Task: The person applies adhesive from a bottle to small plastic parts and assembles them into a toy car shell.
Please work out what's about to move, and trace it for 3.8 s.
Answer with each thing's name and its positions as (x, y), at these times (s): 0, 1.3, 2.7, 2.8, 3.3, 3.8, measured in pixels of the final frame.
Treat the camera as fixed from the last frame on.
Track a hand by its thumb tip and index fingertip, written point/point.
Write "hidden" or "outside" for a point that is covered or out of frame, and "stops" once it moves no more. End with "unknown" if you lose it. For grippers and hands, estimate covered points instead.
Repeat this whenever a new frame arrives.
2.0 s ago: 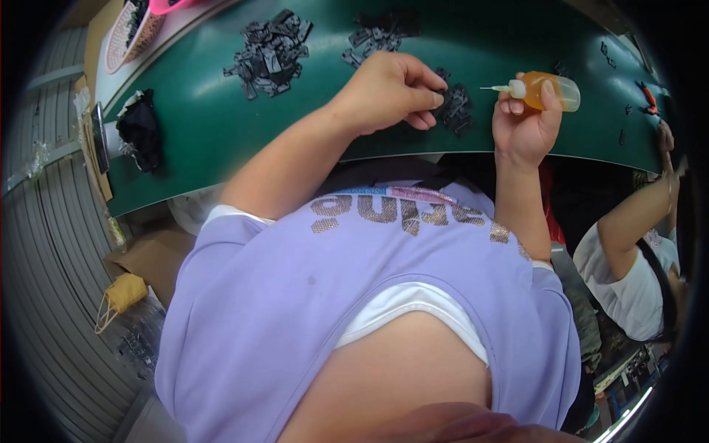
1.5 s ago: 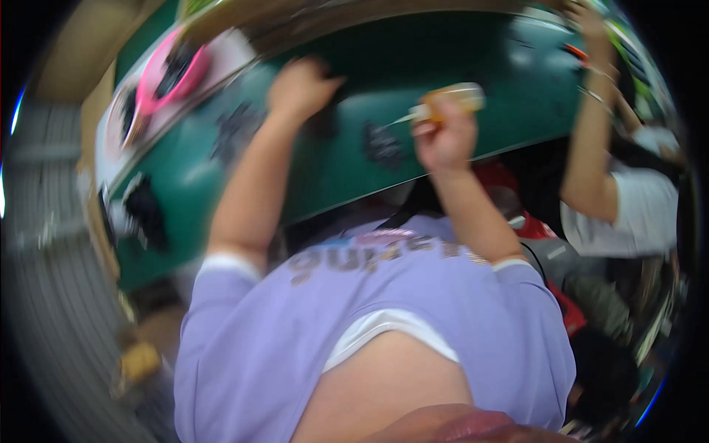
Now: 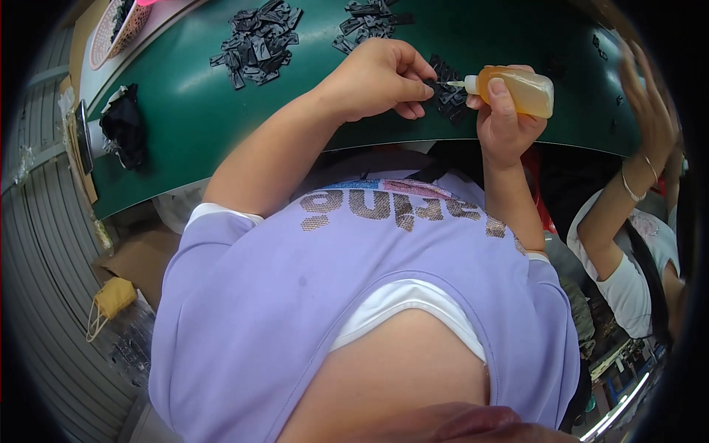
squeeze bottle of amber glue: (514, 91) (505, 94) (534, 77) (532, 78) (534, 83) (517, 92)
small black plastic part: hidden hidden (404, 13) (398, 6) (437, 81) (438, 90)
left hand: (431, 90)/(429, 79) (432, 85)/(429, 79) (398, 13)/(389, 9) (394, 9)/(383, 6) (435, 80)/(434, 70) (436, 93)/(435, 86)
right hand: (493, 84)/(494, 76) (483, 90)/(487, 78) (529, 70)/(524, 63) (528, 71)/(523, 64) (532, 77)/(519, 65) (496, 84)/(498, 80)

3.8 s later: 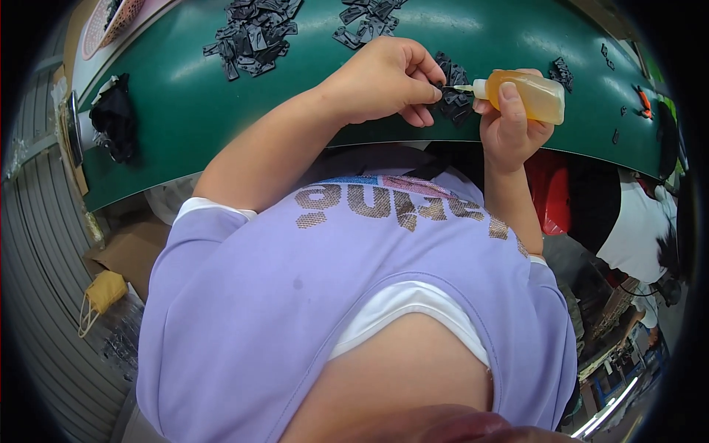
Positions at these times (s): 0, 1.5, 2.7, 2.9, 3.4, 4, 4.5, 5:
squeeze bottle of amber glue: (524, 96) (511, 98) (543, 90) (534, 99) (522, 104) (520, 103) (523, 104) (511, 104)
small black plastic part: hidden hidden (432, 78) (436, 87) (439, 93) (439, 93) (437, 83) hidden
right hand: (503, 86)/(505, 83) (489, 90)/(496, 81) (538, 85)/(528, 72) (521, 93)/(521, 77) (500, 93)/(508, 85) (495, 90)/(504, 85) (507, 95)/(509, 86) (488, 96)/(495, 86)

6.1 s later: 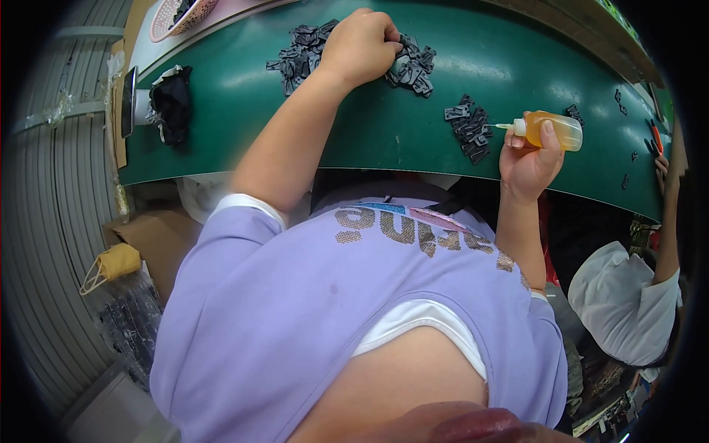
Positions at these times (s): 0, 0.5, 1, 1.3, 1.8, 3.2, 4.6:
squeeze bottle of amber glue: (549, 132) (550, 129) (547, 135) (529, 143) (522, 140) (513, 139) (528, 142)
small black plastic part: hidden (410, 39) (452, 117) (455, 130) (456, 132) (455, 126) hidden
left hand: (396, 45)/(391, 32) (404, 31)/(404, 27) (448, 119)/(454, 109) (450, 131)/(454, 123) (450, 134)/(454, 125) (451, 128)/(454, 120) (454, 137)/(453, 128)
right hand: (549, 125)/(541, 115) (544, 123)/(541, 113) (540, 126)/(538, 116) (509, 132)/(519, 125) (501, 129)/(510, 124) (487, 134)/(494, 126) (510, 135)/(515, 123)

